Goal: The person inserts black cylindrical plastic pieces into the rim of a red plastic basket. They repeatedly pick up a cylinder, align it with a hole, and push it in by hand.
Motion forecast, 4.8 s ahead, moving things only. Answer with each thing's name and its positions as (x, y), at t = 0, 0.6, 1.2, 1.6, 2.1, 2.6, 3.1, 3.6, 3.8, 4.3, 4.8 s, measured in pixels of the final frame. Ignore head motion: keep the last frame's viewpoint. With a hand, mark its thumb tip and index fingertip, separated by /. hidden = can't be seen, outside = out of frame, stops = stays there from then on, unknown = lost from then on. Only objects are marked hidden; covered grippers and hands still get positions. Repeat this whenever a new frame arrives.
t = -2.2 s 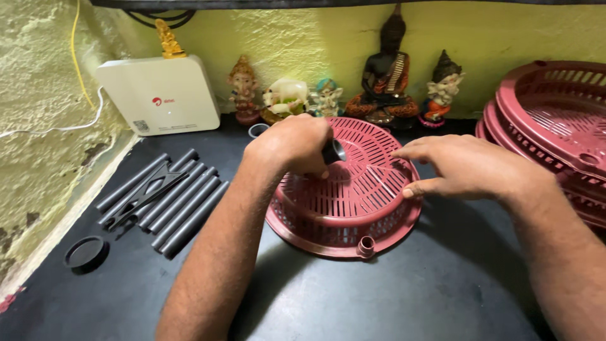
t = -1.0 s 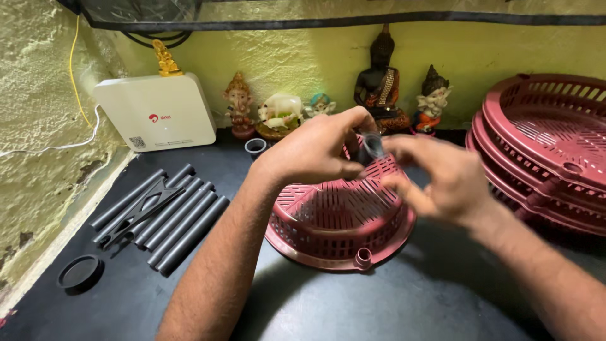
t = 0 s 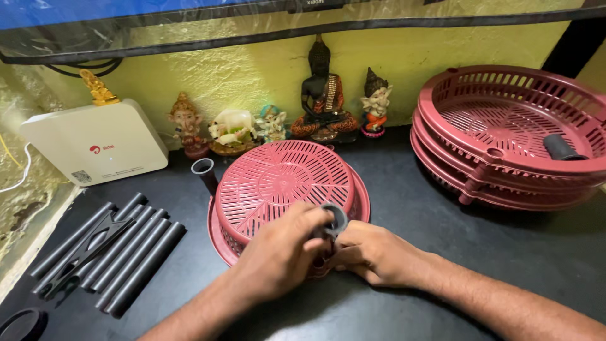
black flared plastic cylinder: (330, 223) (319, 263) (324, 265) (334, 265) (352, 237) (358, 228) (359, 220) (360, 217) (364, 213) stops
red slotted plastic basket: (288, 197) (276, 209) (271, 209) stops
left hand: (322, 247)/(328, 215) (318, 273)/(319, 260) (322, 274)/(325, 238) (327, 285)/(322, 230) (327, 288)/(318, 274) (326, 278)/(326, 255) (326, 273)/(329, 248) (331, 269)/(330, 251) (330, 267)/(331, 247) (333, 273)/(337, 254) (335, 271)/(336, 254)
right hand: (342, 272)/(329, 270) (344, 275)/(342, 265) (345, 265)/(340, 234) (339, 285)/(328, 247) (351, 251)/(346, 225) (360, 234)/(356, 196) (363, 222)/(355, 193) (361, 221)/(357, 191) stops

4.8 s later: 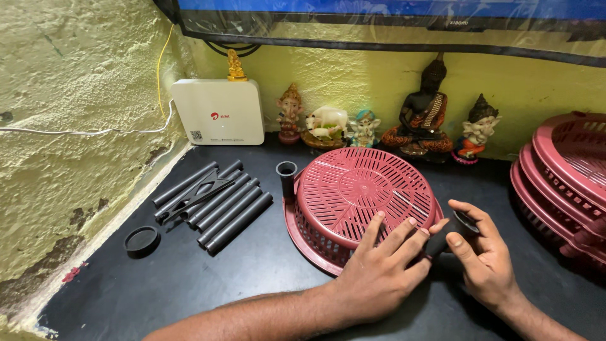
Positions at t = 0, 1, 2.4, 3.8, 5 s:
black flared plastic cylinder: (451, 233) (440, 254) (402, 256) (407, 260) (408, 261)
left hand: (417, 277)/(422, 261) (422, 275)/(421, 241) (399, 261)/(396, 239) (410, 279)/(394, 252) (415, 277)/(395, 251)
right hand: (452, 238)/(452, 206) (435, 269)/(444, 231) (428, 276)/(422, 263) (428, 274)/(429, 263) (437, 278)/(429, 261)

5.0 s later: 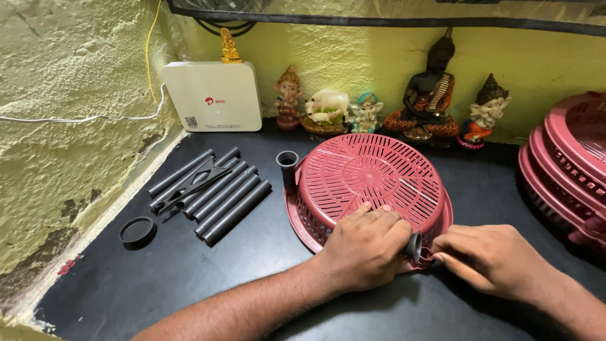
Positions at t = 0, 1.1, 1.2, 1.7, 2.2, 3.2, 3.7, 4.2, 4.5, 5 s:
left hand: (419, 264)/(399, 237) (417, 268)/(403, 238) (417, 268)/(402, 238) (416, 265)/(403, 236) (416, 261)/(404, 236) (410, 260)/(402, 232) (408, 260)/(402, 229) stops
right hand: (441, 264)/(434, 247) (437, 264)/(437, 250) (437, 265)/(439, 253) (430, 266)/(436, 249) (425, 263)/(434, 250) (432, 262)/(436, 244) (431, 261)/(431, 243) (437, 264)/(435, 247) (448, 268)/(431, 251) (453, 266)/(441, 250)

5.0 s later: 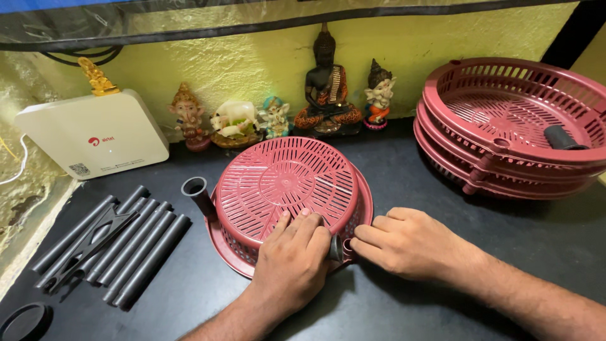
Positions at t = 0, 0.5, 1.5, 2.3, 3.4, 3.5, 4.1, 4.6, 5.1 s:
black flared plastic cylinder: (335, 248) (337, 248) (337, 246) (339, 245) (341, 244) (340, 245) (340, 244) (339, 249) (354, 263)
left hand: (331, 260)/(322, 237) (338, 263)/(324, 235) (336, 261)/(323, 237) (338, 258)/(325, 232) (333, 247)/(325, 229) (329, 247)/(325, 230) (330, 248)/(324, 231) (325, 246)/(323, 228) (353, 273)/(342, 240)
right hand: (374, 254)/(361, 243) (367, 245)/(368, 238) (363, 245)/(369, 236) (361, 250)/(369, 238) (367, 244)/(364, 233) (366, 247)/(362, 232) (363, 245)/(359, 230) (361, 280)/(365, 271) (356, 279)/(355, 239)

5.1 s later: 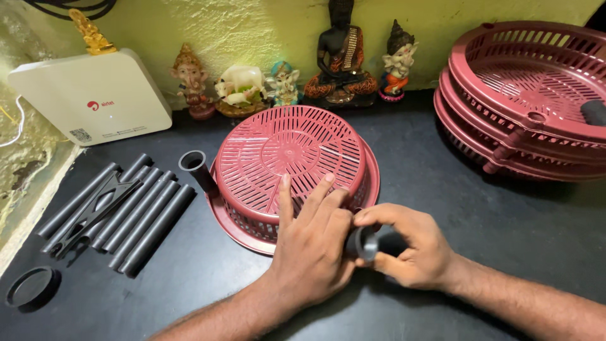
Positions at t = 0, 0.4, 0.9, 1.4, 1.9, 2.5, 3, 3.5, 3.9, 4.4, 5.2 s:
black flared plastic cylinder: (361, 243) (394, 178) (385, 183) (385, 189) (383, 202) (383, 209) (372, 212) (372, 210) (374, 210) (371, 208) (369, 207)
left hand: (360, 254)/(349, 218) (364, 250)/(362, 204) (365, 253)/(372, 213) (353, 251)/(367, 223) (345, 246)/(346, 222) (342, 247)/(344, 220) (345, 242)/(341, 223) (340, 248)/(341, 225) stops
right hand: (362, 260)/(363, 218) (409, 180)/(405, 149) (399, 179)/(389, 153) (393, 191)/(387, 160) (388, 210)/(387, 172) (378, 224)/(380, 184) (368, 226)/(368, 190) (376, 226)/(380, 175) (375, 229)/(379, 186) (374, 224)/(370, 180) (376, 222)/(376, 165)

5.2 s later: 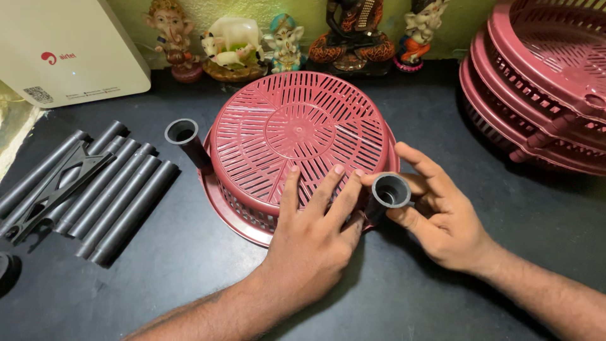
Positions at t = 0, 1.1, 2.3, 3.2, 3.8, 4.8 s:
right hand: (392, 212)/(397, 148) (389, 221)/(395, 187) (379, 221)/(377, 180) (385, 219)/(375, 189) (387, 222)/(368, 188) (387, 220)/(368, 175)

